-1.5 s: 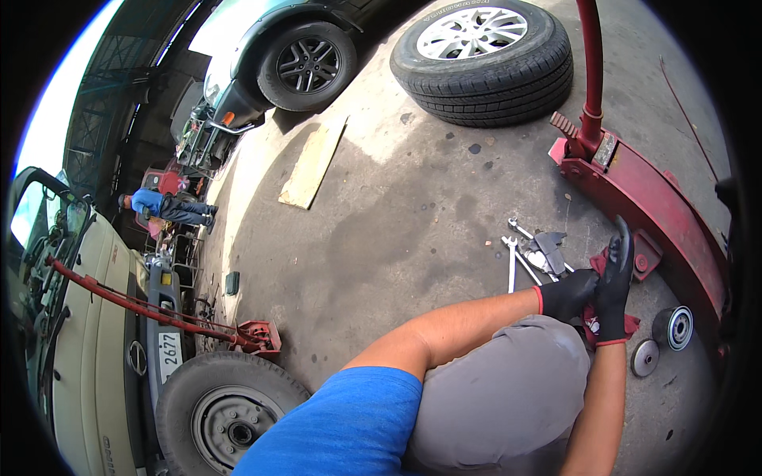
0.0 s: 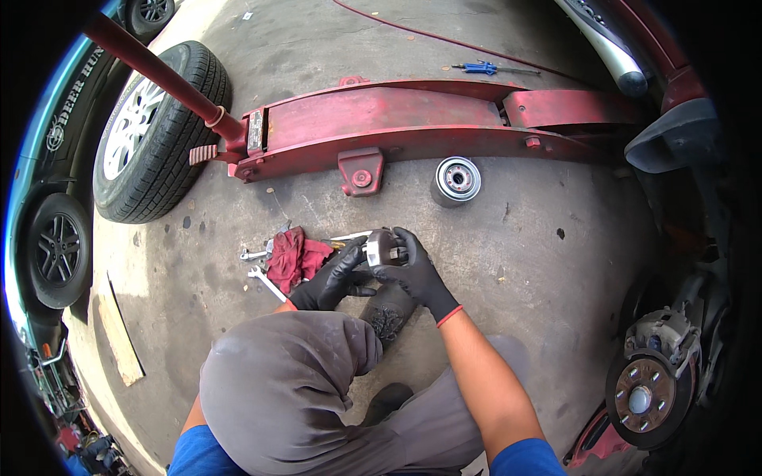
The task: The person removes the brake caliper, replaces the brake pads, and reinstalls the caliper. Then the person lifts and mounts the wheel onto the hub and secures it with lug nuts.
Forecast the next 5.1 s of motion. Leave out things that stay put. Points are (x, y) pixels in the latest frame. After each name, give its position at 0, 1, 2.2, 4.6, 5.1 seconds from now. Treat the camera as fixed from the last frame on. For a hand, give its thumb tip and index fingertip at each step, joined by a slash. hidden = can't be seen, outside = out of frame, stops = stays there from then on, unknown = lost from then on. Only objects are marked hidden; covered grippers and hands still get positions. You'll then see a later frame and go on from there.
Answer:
red shop rag: (295, 258) (295, 258) (300, 256) (250, 461) (329, 345)
round metal oil filter wrench cap: (383, 249) hidden (272, 321) (293, 285) (293, 285)
cylindrical oil filter: (456, 181) (407, 216) (306, 207) stops
left hand: (354, 258)/(365, 251) (246, 375)/(254, 366) (276, 320)/(284, 311) outside unknown
right hand: (377, 270)/(395, 233) (407, 239)/(412, 175) (306, 273)/(296, 249) outside (267, 382)/(352, 343)

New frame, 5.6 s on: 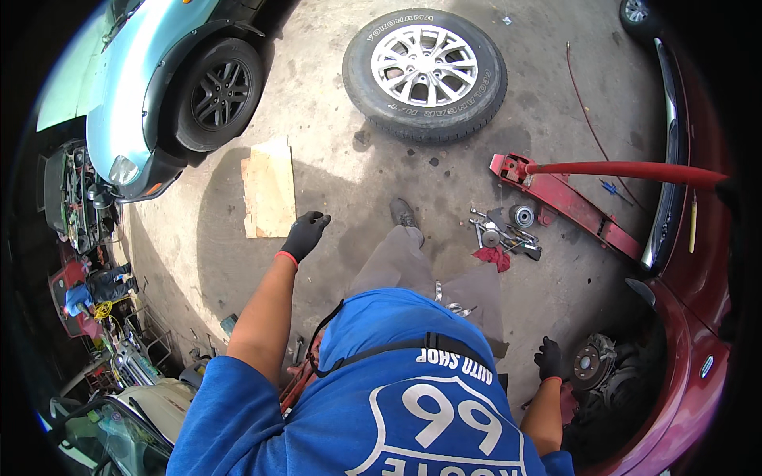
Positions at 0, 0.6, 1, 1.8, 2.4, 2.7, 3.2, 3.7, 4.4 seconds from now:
silver alloy wheel with Yokohama tire: (424, 73) (424, 73) (424, 73) (424, 73) (414, 77) (380, 65) (401, 43) (416, 49) (423, 103)
left hand: (330, 219)/(322, 220) (336, 241)/(336, 241) (329, 150)/(320, 160) (329, 79)/(335, 87) (312, 104)/(321, 111) (286, 59)/(290, 63) outside (392, 4)/outside (397, 10)/(427, 5)
right hand: (545, 335)/(542, 338) (452, 262)/(456, 256) (471, 153)/(480, 163) (407, 99)/(419, 107) (403, 79)/(399, 86) (384, 35)/(373, 46) (416, 36)/(434, 45) (383, 69)/(401, 84) (362, 61)/(359, 94)

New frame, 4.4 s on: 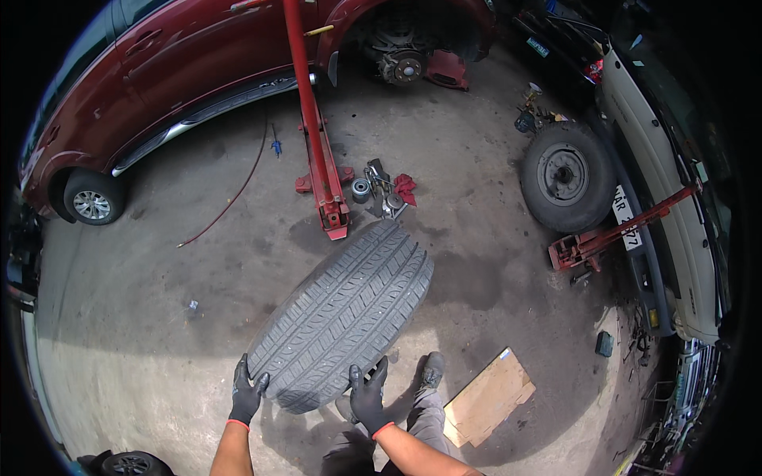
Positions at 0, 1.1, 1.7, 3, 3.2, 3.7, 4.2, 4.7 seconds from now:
silver alloy wheel with Yokohama tire: (341, 315) (454, 208) (487, 144) (484, 104) (478, 107) (453, 106) (438, 113) (445, 96)
left hand: (268, 378)/(244, 356) (417, 219)/(401, 203) (489, 120)/(468, 107) (485, 81)/(472, 70) (463, 76)/(456, 68) (444, 88)/(430, 79) (390, 104)/(378, 105) (441, 94)/(425, 98)
right hand: (353, 368)/(382, 356) (475, 242)/(496, 229) (540, 160)/(530, 164) (524, 98)/(532, 107) (526, 113)/(527, 115) (502, 111)/(517, 109) (453, 84)/(465, 74) (469, 64)/(466, 56)

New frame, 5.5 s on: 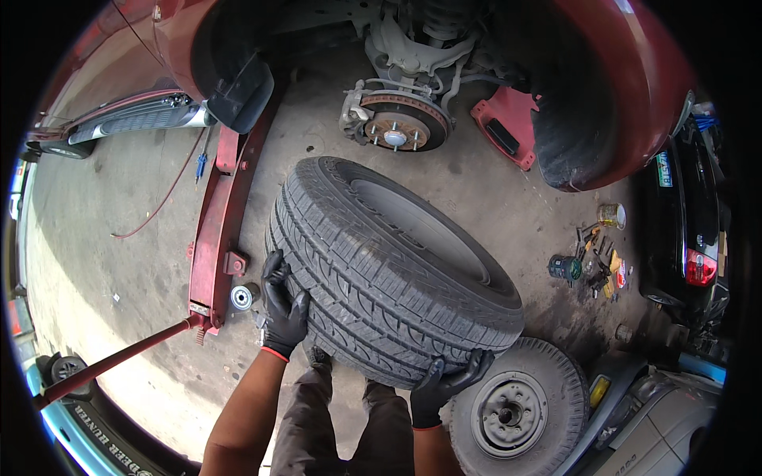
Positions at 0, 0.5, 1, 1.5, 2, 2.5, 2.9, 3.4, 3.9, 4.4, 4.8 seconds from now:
silver alloy wheel with Yokohama tire: (391, 271) (358, 230) (371, 229) (418, 258) (399, 254) (360, 180) (381, 155) (390, 159) (412, 168) (409, 156) (394, 140)
left hand: (306, 292)/(280, 258) (257, 224)/(245, 200) (318, 256)/(277, 237) (417, 325)/(380, 292) (313, 290)/(293, 257) (338, 235)/(324, 163) (369, 115)/(348, 67) (364, 89)/(343, 64) (334, 134)/(351, 130) (329, 125)/(351, 115) (331, 126)/(352, 105)
right hand: (443, 359)/(480, 349) (360, 248)/(403, 219) (405, 239)/(443, 198) (493, 289)/(523, 263) (400, 327)/(449, 311) (365, 170)/(408, 137) (428, 151)/(458, 118) (460, 129)/(490, 103) (448, 123)/(494, 102) (427, 245)/(413, 235) (424, 226)/(421, 214)

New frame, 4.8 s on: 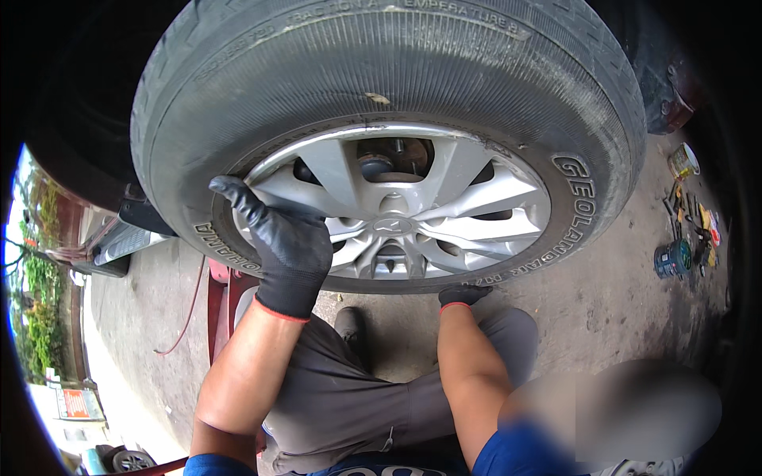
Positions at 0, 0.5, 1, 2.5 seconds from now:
silver alloy wheel with Yokohama tire: (391, 178) (393, 182) (397, 184) (414, 194)
left hand: (208, 191)/(261, 143) (222, 185)/(273, 149) (226, 160)/(296, 122) (403, 40)/(459, 52)
right hand: (492, 287)/(483, 270) (496, 282)/(486, 263) (493, 285)/(480, 262) (448, 281)/(436, 257)

